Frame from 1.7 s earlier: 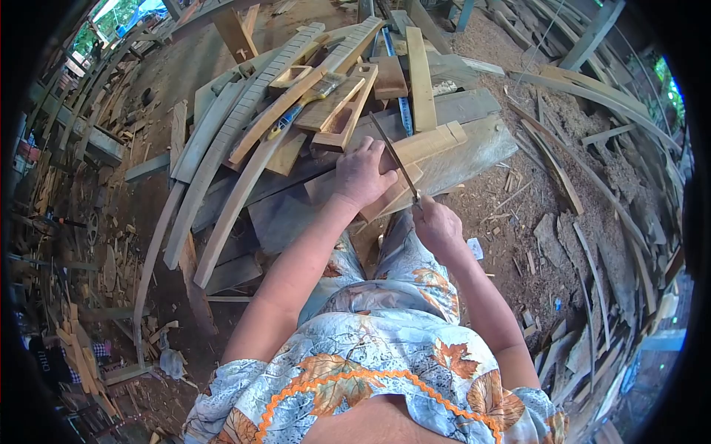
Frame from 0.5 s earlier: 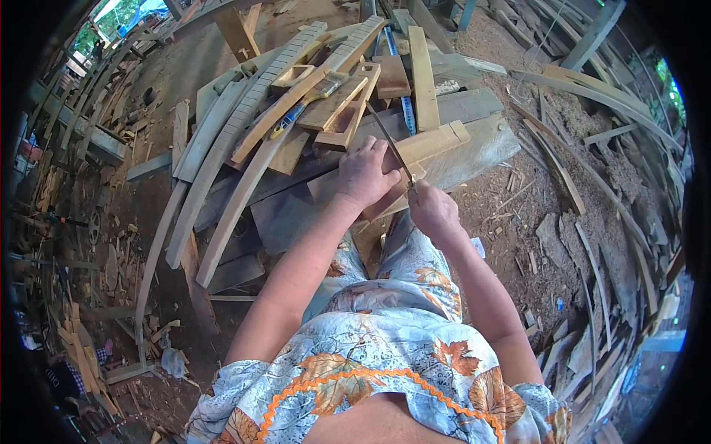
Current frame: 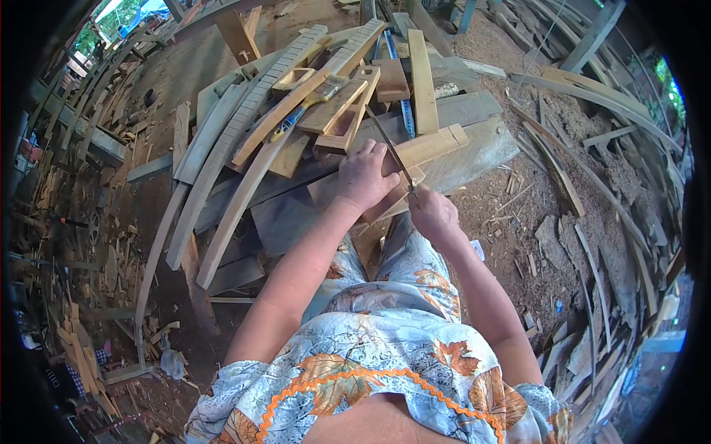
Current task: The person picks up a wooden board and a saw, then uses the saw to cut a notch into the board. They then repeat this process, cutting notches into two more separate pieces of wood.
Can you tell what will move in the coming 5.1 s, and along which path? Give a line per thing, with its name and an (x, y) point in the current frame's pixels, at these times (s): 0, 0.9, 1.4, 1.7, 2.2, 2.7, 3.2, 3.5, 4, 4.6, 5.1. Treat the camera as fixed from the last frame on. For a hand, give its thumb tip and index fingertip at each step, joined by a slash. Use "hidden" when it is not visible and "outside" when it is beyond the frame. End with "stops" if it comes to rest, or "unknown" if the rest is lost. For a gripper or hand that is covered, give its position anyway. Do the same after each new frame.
right hand: (413, 196)/(419, 199) (417, 202)/(424, 206) (419, 205)/(426, 206) (420, 210)/(427, 210) (418, 205)/(426, 206) (417, 199)/(426, 201) (415, 198)/(425, 203) (419, 198)/(429, 203) (415, 201)/(424, 205) (419, 204)/(426, 209) (420, 206)/(428, 210)

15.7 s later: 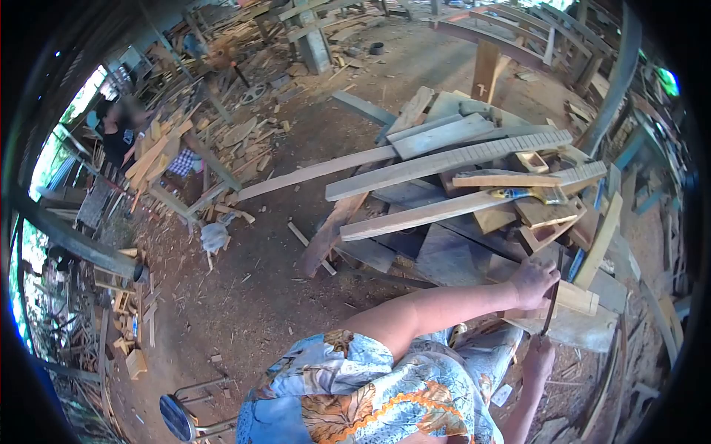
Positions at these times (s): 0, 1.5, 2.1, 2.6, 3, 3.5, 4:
hacksaw blade with cloth-wrapped handle: (552, 302) (555, 299) (555, 298) (554, 301) (562, 315) (586, 320) (577, 339)
left hand: (544, 303)/(551, 278) (546, 300)/(552, 278) (546, 301)/(553, 279) (545, 300)/(553, 279) (546, 301)/(553, 276) (499, 376)/(522, 354) (500, 351)/(510, 328)
right hand: (538, 334)/(538, 339) (541, 335)/(538, 340) (540, 337)/(536, 344) (540, 342)/(536, 346) (546, 342)/(544, 347) (557, 359)/(554, 368) (546, 372)/(542, 378)

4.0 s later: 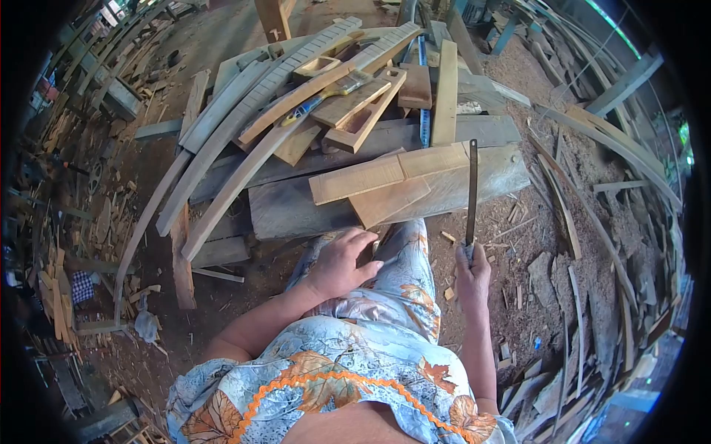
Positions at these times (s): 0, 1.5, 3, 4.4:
hacksaw blade with cloth-wrapped handle: (472, 198) (476, 164) (467, 166) (450, 158)
light wooden board with saw cuts: (398, 169) (394, 234) (394, 235) (385, 233)
left hand: (379, 265)/(375, 236) (347, 275)/(354, 231) (348, 276)/(358, 232) unknown
right hand: (459, 249)/(461, 257) (449, 212)/(449, 193) (445, 221)/(444, 200) (433, 216)/(431, 194)

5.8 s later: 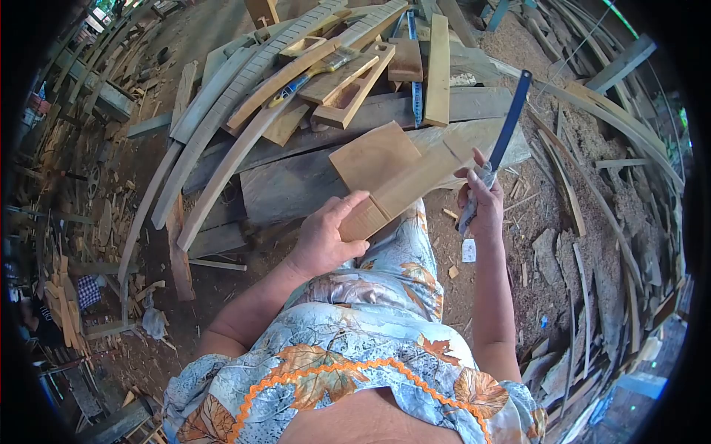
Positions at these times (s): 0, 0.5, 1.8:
hacksaw blade with cloth-wrapped handle: (509, 124) (461, 132) hidden
light wooden board with saw cuts: (409, 185) (371, 141) (389, 143)
left hand: (363, 242)/(363, 192) (371, 196)/(363, 163) (381, 177)/(366, 150)
right hand: (467, 175)/(471, 154) (443, 189)/(441, 175) (451, 125)/(461, 119)

